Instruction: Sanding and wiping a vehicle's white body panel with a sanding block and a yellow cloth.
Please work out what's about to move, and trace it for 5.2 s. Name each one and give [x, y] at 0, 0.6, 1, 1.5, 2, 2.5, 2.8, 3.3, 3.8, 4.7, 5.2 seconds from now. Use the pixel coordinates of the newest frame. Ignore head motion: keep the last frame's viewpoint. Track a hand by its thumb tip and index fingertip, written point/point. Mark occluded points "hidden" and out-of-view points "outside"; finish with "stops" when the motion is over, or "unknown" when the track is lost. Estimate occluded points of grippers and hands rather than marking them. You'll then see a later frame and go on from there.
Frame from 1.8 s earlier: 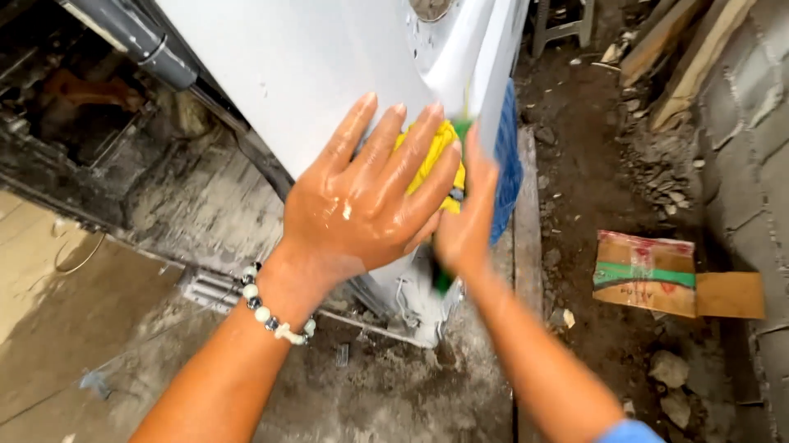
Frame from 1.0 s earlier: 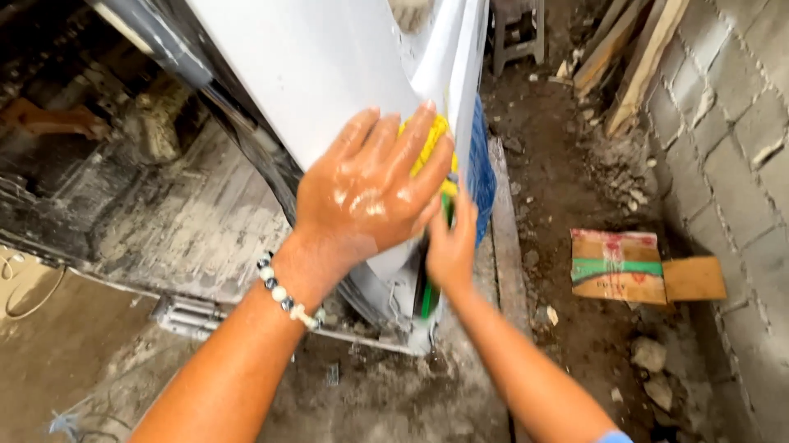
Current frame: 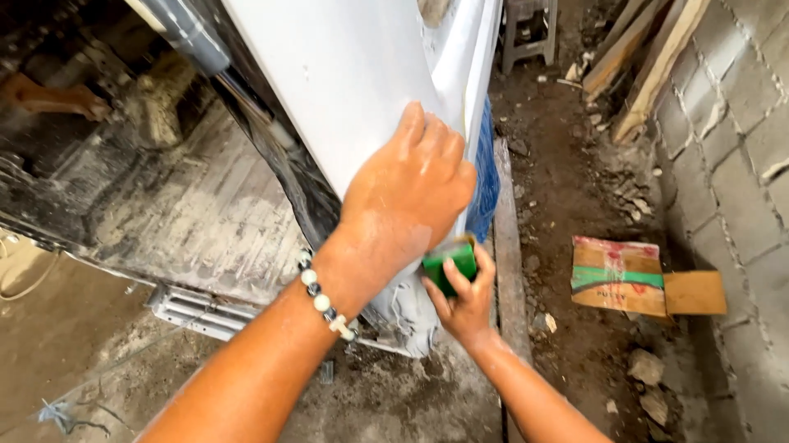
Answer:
green sanding block: [450, 273] [458, 249] [466, 223] [475, 148] [460, 229] [468, 215] [468, 247] [457, 286] [461, 279] [455, 306] [466, 240]
left hand: [449, 186]/[436, 167] [454, 179]/[450, 154] [454, 163]/[458, 136] [438, 159]/[443, 128] [461, 149]/[461, 119] [469, 193]/[472, 166] [464, 207]/[467, 181] [462, 215]/[469, 183] [445, 230]/[473, 187] [465, 219]/[476, 183] [464, 202]/[474, 174]
right hand: [425, 284]/[452, 264] [463, 208]/[480, 182] [455, 175]/[469, 142] [468, 125]/[484, 95] [456, 196]/[476, 162] [471, 188]/[481, 174] [472, 211]/[485, 193] [460, 251]/[477, 228] [468, 234]/[477, 219] [463, 260]/[475, 245] [470, 209]/[482, 192]

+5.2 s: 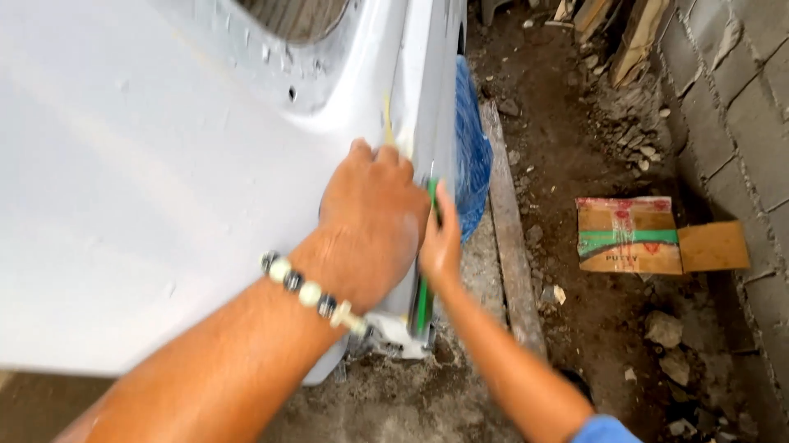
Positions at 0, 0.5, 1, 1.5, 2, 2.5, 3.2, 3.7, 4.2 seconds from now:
green sanding block: [425, 256] [433, 241] [447, 153] [438, 208] [448, 158] [449, 143] [455, 111] [435, 88] [443, 118]
yellow cloth: hidden hidden hidden [355, 121] [370, 131] [376, 126] [390, 81] [400, 49] hidden
left hand: [386, 251]/[397, 207] [416, 154]/[412, 144] [418, 98]/[416, 93] [421, 117]/[413, 92] [429, 125]/[421, 103] [430, 137]/[430, 104] [436, 101]/[430, 99] [426, 75]/[422, 73] [430, 56]/[428, 36]
right hand: [423, 221]/[435, 195] [425, 196]/[439, 161] [437, 125]/[449, 102] [429, 161]/[439, 127] [439, 119]/[449, 92] [440, 124]/[451, 104] [447, 75]/[456, 60] [430, 69]/[437, 40] [425, 86]/[438, 53]

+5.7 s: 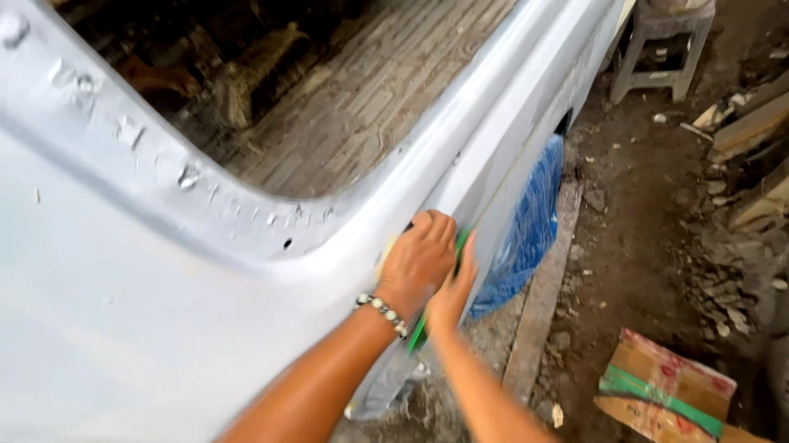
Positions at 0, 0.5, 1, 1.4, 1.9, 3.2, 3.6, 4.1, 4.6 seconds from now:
green sanding block: [440, 290] [403, 349] [415, 242] [422, 221] [382, 285] [464, 269] [398, 326] [365, 314] [389, 267]
yellow cloth: hidden hidden [262, 338] [296, 287] [343, 299] [437, 156] [310, 336] [300, 358] [306, 348]
left hand: [434, 250]/[430, 228] [453, 240]/[450, 240] [273, 353]/[283, 327] [305, 308]/[314, 277] [341, 304]/[335, 277] [439, 170]/[445, 156] [306, 355]/[321, 316] [305, 379]/[311, 341] [315, 368]/[317, 328]
right hand: [448, 261]/[471, 242] [408, 294]/[435, 271] [383, 230]/[410, 187] [394, 200]/[423, 161] [383, 231]/[405, 188] [464, 225]/[481, 197] [380, 303]/[401, 256] [355, 280]/[379, 237] [365, 250]/[395, 206]

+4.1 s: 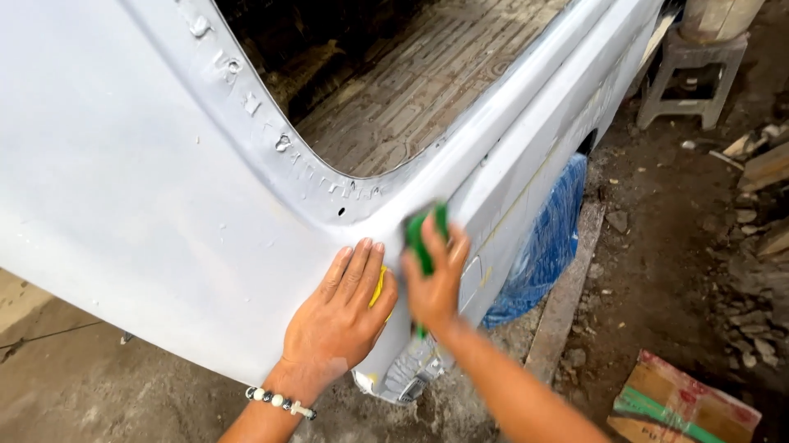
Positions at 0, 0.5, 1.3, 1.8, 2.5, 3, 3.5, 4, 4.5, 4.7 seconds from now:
green sanding block: [424, 265] [445, 228] [406, 306] [435, 245] [424, 269] [444, 227] [439, 229] [432, 240] [449, 200] [443, 201]
yellow cloth: [375, 287] [379, 280] [380, 273] [375, 266] [376, 277] hidden hidden hidden hidden hidden
left hand: [377, 305]/[384, 273] [384, 298]/[389, 265] [377, 299]/[387, 253] [377, 301]/[383, 258] [368, 283]/[387, 256] [368, 281]/[380, 257] [374, 285]/[389, 253] [378, 279]/[395, 244] [379, 277]/[390, 250] [383, 277]/[395, 245]
right hand: [416, 237]/[440, 200] [426, 213]/[455, 177] [409, 263]/[429, 233] [425, 230]/[450, 198] [405, 257]/[430, 226] [428, 223]/[452, 191] [421, 224]/[444, 191] [417, 223]/[441, 190] [428, 197]/[455, 165] [417, 205]/[442, 172]

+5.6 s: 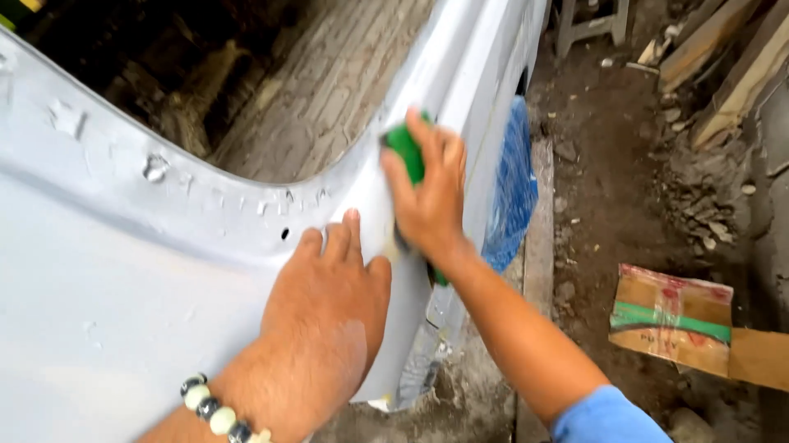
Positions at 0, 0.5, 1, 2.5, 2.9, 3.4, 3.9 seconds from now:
green sanding block: [417, 185] [400, 250] [412, 239] [435, 276] [453, 269] [446, 261] [438, 258]
yellow cloth: hidden hidden hidden [389, 310] [393, 299] [395, 291] [398, 299]
left hand: [350, 340]/[362, 278] [357, 346]/[361, 288] [346, 337]/[358, 278] [375, 331]/[387, 262] [381, 330]/[392, 261] [384, 326]/[392, 263] [385, 332]/[402, 265]
right hand: [384, 188]/[408, 138] [380, 225]/[403, 175] [388, 248]/[408, 200] [418, 304]/[433, 241] [430, 303]/[437, 239] [430, 304]/[436, 237] [426, 302]/[433, 233]

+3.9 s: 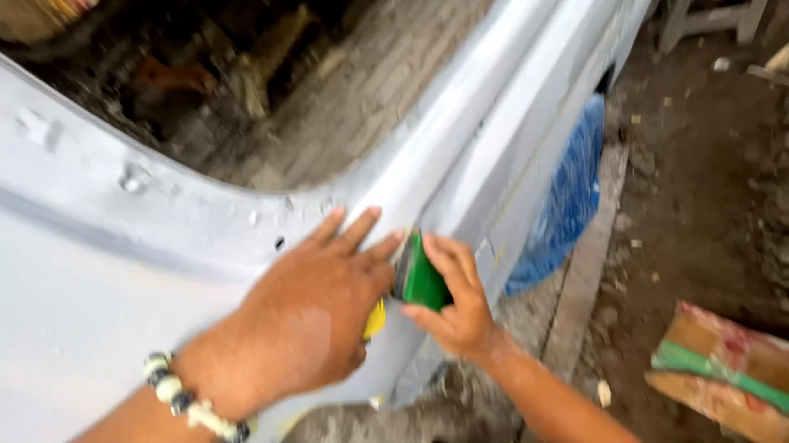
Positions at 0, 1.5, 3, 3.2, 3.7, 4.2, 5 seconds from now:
green sanding block: [429, 277] [424, 295] [438, 252] [430, 324] [420, 325] [429, 274] [440, 307]
yellow cloth: [371, 320] [371, 327] [370, 300] [377, 315] [373, 315] [376, 304] [381, 324]
left hand: [351, 352]/[383, 285] [344, 359]/[378, 283] [351, 343]/[385, 261] [353, 345]/[385, 259] [350, 343]/[381, 264] [356, 343]/[382, 266] [357, 357]/[389, 275]
right hand: [408, 320]/[429, 251] [396, 311]/[426, 242] [396, 291]/[429, 225] [388, 323]/[422, 262] [378, 339]/[413, 268] [389, 319]/[422, 251] [401, 328]/[431, 263]

